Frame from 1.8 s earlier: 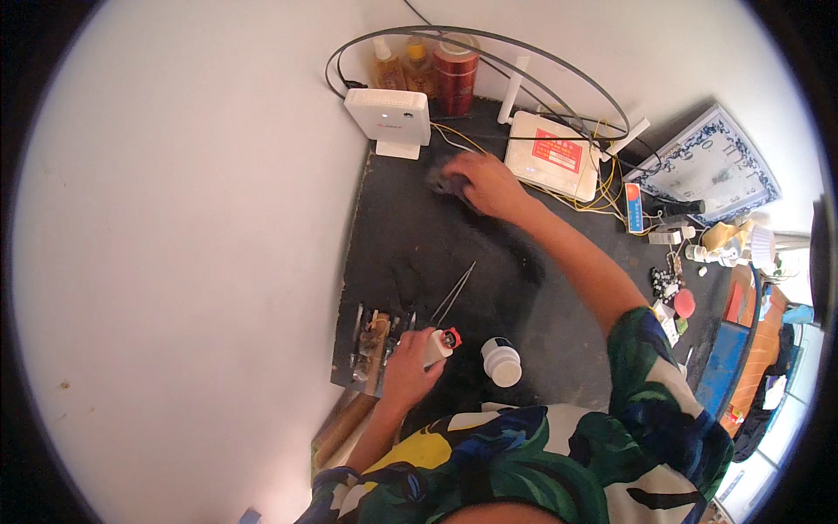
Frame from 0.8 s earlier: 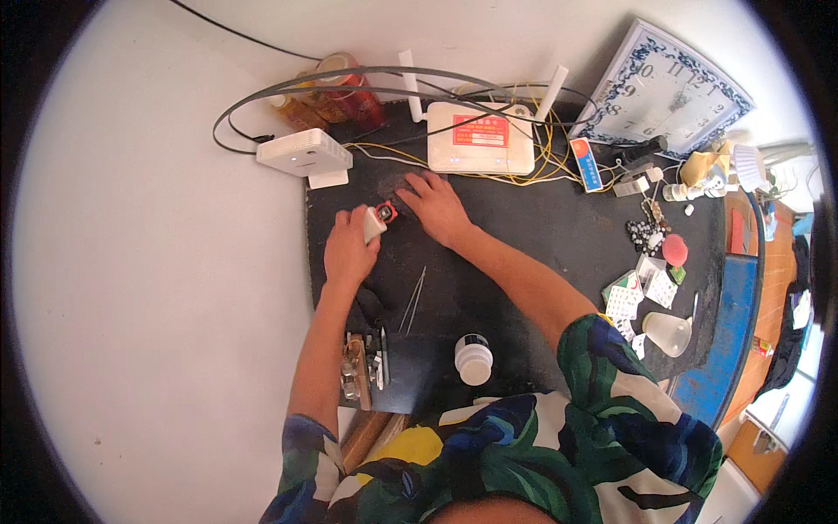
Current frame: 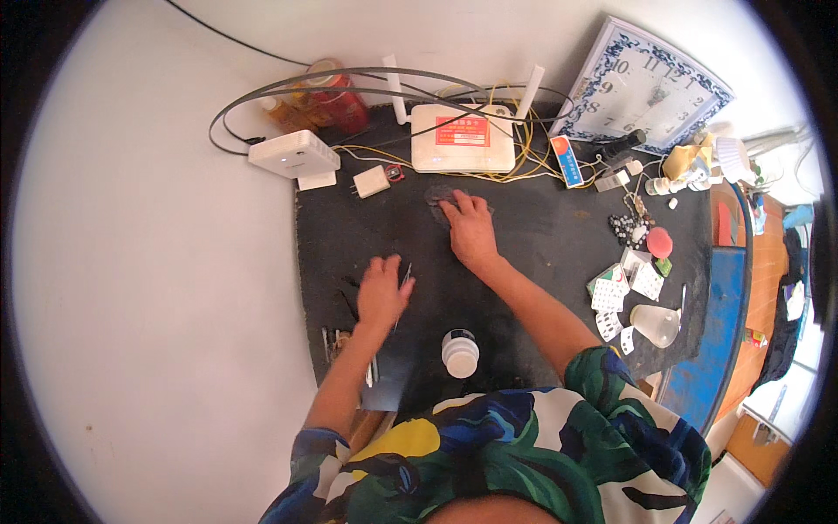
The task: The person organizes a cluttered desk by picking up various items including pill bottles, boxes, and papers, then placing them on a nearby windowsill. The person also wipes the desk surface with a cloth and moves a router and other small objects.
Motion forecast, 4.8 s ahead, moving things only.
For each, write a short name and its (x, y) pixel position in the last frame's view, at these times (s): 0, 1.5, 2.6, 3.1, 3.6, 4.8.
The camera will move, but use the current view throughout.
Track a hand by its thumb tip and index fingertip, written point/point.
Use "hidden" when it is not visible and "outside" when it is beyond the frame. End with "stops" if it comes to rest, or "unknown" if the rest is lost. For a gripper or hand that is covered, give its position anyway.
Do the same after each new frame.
dark gray cloth: (445, 203) (366, 295) (302, 226) (344, 297) (320, 287) (338, 215)
metal tweezers: (405, 284) (380, 363) (381, 369) (381, 366) (381, 364) (370, 358)
left hand: (405, 278)/(393, 256) (389, 368)/(381, 366) (391, 376)/(383, 374) (391, 372)/(384, 370) (392, 372)/(385, 370) (379, 361)/(372, 356)
right hand: (460, 222)/(448, 204) (381, 277)/(362, 283) (317, 229)/(302, 224) (358, 283)/(344, 296) (337, 295)/(322, 301) (359, 228)/(340, 217)

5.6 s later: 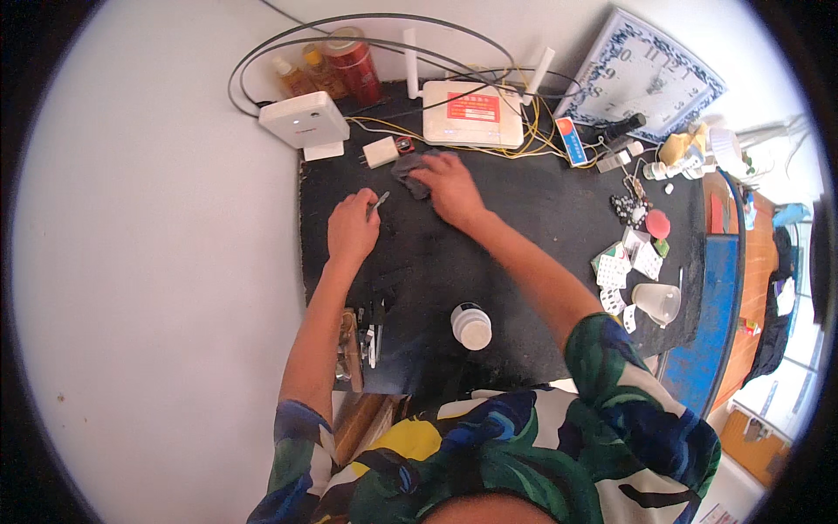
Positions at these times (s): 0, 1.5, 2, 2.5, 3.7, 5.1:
dark gray cloth: (414, 173) (534, 200) (545, 238) (549, 187) (536, 214) (534, 218)
metal tweezers: (377, 204) (392, 187) stops
blue and orange medicine box: (571, 141) (571, 141) (562, 127) (463, 245) (496, 273) (496, 273)
white router with red label and antennas: (473, 114) (473, 114) (473, 114) (473, 114) (471, 113) (455, 119)
left hand: (371, 214)/(369, 205) (486, 174)/(482, 176) (558, 146)/(539, 123) (454, 251)/(449, 237) (456, 136)/(447, 106) (446, 119)/(448, 132)
right hand: (437, 190)/(417, 176) (540, 222)/(533, 206) (549, 260)/(542, 241) (557, 195)/(550, 177) (546, 242)/(543, 217) (543, 244)/(541, 219)

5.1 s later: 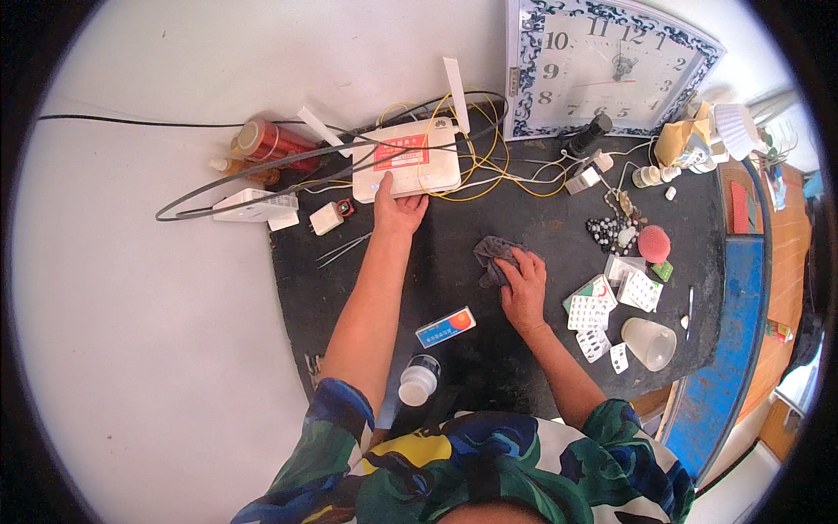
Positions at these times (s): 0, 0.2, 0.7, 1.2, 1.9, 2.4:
right hand: (509, 286)/(501, 261) (508, 286)/(500, 260) (478, 189)/(471, 171) (476, 178)/(476, 170) (468, 195)/(467, 186) (480, 212)/(475, 182)

